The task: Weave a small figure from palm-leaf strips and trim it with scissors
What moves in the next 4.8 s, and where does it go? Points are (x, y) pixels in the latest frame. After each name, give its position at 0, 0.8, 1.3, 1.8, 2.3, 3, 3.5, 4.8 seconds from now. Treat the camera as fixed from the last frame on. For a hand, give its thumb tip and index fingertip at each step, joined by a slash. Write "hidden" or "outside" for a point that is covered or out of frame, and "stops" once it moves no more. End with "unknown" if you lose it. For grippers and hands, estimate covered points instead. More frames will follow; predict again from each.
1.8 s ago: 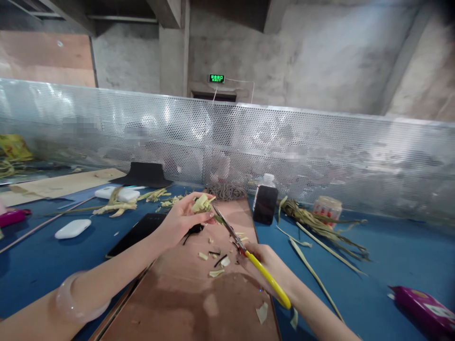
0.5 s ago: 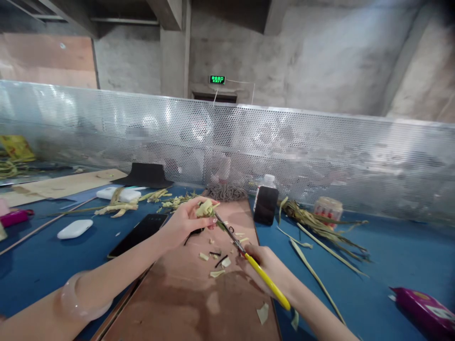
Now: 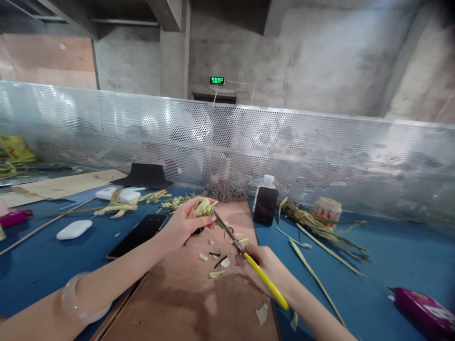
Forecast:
scissors with yellow and red handles: (242, 251) (246, 245) (247, 245) (252, 245) (245, 249) (251, 241) (254, 240) (246, 242)
small woven palm-leaf figure: (204, 208) (206, 204) (207, 205) (219, 223) (222, 227) (222, 228) (212, 211) (206, 207)
left hand: (213, 219)/(214, 204) (212, 211)/(208, 204) (212, 214)/(210, 199) (224, 234)/(220, 224) (227, 238)/(223, 228) (229, 239)/(224, 232) (219, 220)/(214, 214) (210, 212)/(206, 213)
right hand: (239, 260)/(250, 270) (238, 251)/(247, 262) (237, 250)/(245, 263) (235, 248)/(242, 255) (238, 260)/(233, 256) (236, 246)/(244, 260) (243, 245)/(244, 261) (253, 248)/(257, 245)

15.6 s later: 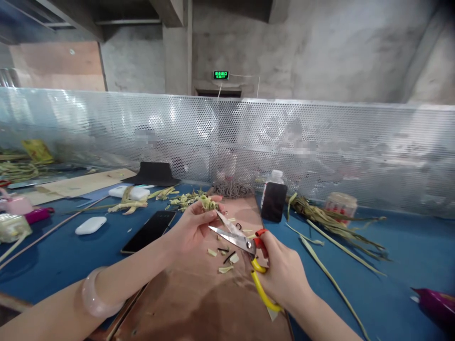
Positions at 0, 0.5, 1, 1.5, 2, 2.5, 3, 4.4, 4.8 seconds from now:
small woven palm-leaf figure: (210, 205) (208, 204) (207, 204) (205, 201) (206, 201) (209, 204) (217, 213) (229, 229) (230, 231)
left hand: (217, 214)/(219, 199) (216, 214)/(216, 202) (216, 213)/(214, 203) (212, 209)/(209, 204) (212, 208)/(209, 199) (214, 212)/(216, 193) (218, 226)/(224, 199) (236, 244)/(239, 222) (237, 246)/(240, 224)
right hand: (261, 259)/(260, 251) (263, 256)/(261, 249) (262, 257)/(262, 251) (261, 258)/(260, 251) (264, 253)/(262, 249) (262, 248)/(264, 251) (252, 250)/(263, 257) (242, 260)/(246, 261) (245, 257)/(247, 259)

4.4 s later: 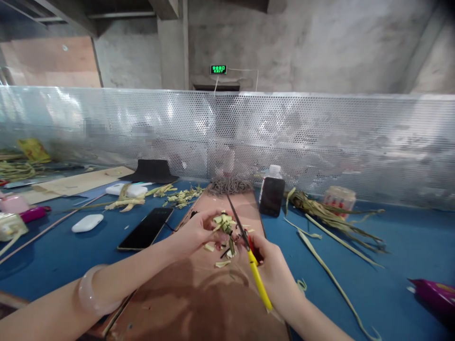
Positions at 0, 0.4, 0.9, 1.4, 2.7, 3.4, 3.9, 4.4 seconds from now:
scissors with yellow and red handles: (250, 250) (250, 248) (263, 242) hidden (249, 237) stops
small woven palm-leaf figure: (224, 224) (226, 226) (225, 225) (216, 211) (218, 208) stops
left hand: (231, 239)/(235, 217) (233, 241)/(236, 219) (228, 238)/(235, 216) (226, 219)/(223, 213) stops
right hand: (238, 254)/(241, 256) (240, 252)/(243, 254) (246, 239)/(249, 243) unknown

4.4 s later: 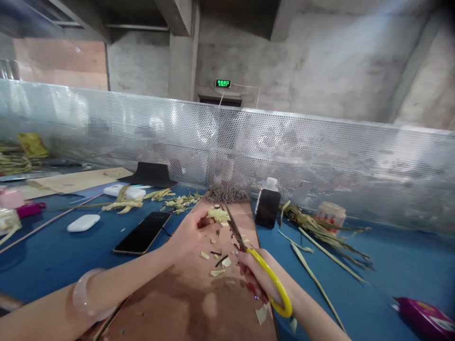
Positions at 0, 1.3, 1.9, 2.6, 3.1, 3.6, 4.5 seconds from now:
scissors with yellow and red handles: (246, 248) (246, 248) (247, 246) (248, 242) (248, 242) (249, 242) (253, 238)
right hand: (238, 252)/(243, 272) (237, 252)/(248, 276) (239, 248)/(247, 270) (241, 242)/(246, 265) (241, 241)/(244, 262) (240, 240)/(243, 262) (242, 236)/(245, 255)

